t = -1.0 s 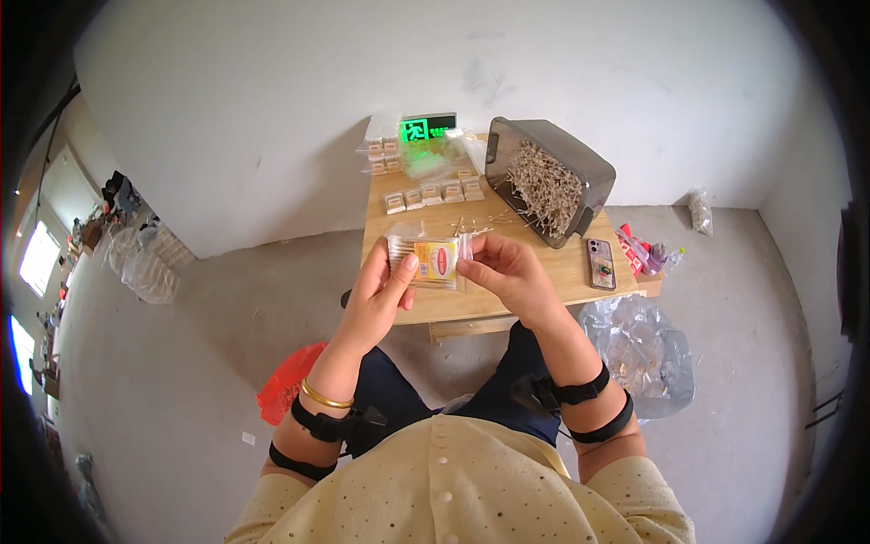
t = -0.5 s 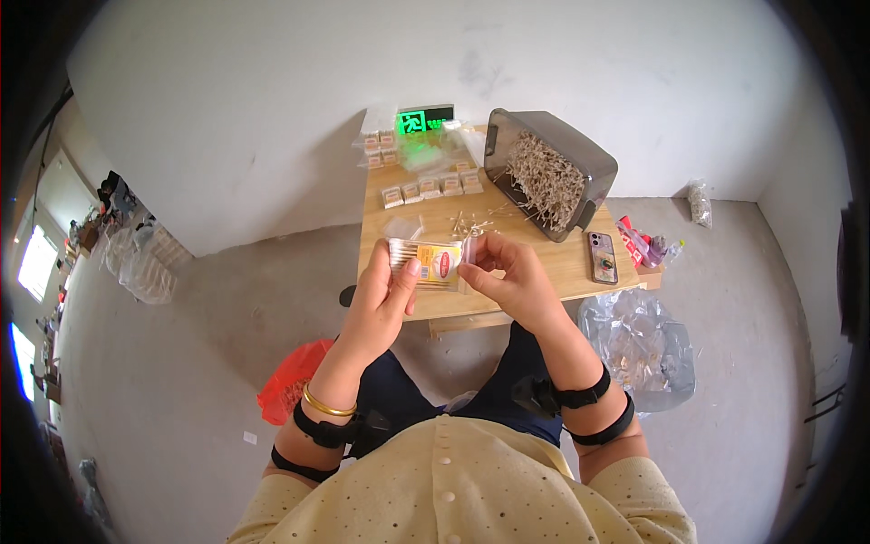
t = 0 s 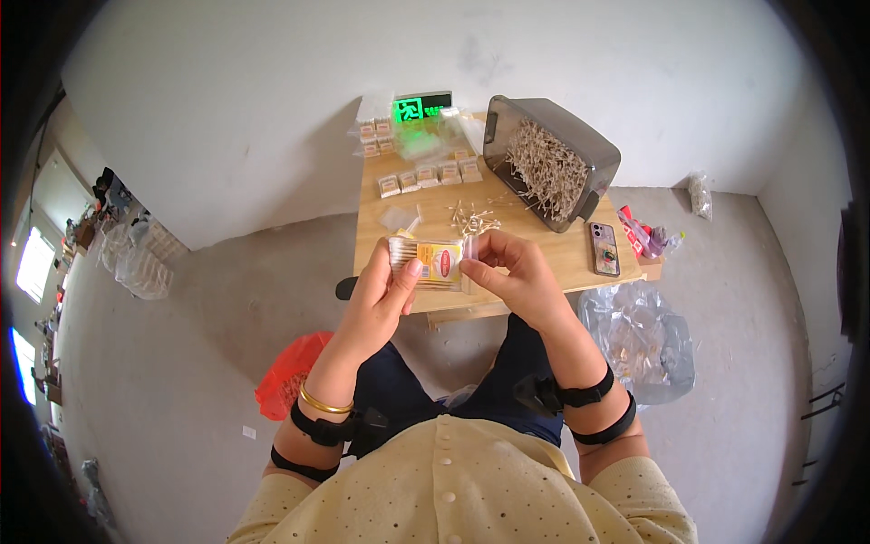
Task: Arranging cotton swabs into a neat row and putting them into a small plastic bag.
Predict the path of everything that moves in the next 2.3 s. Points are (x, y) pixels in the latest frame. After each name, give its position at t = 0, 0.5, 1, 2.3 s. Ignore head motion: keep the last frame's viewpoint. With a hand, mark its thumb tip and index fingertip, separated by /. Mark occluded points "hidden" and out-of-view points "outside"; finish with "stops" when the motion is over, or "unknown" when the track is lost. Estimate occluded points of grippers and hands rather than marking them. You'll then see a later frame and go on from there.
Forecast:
left hand: (419, 261)/(417, 257) (431, 273)/(417, 249) (423, 272)/(414, 243) (436, 276)/(423, 259)

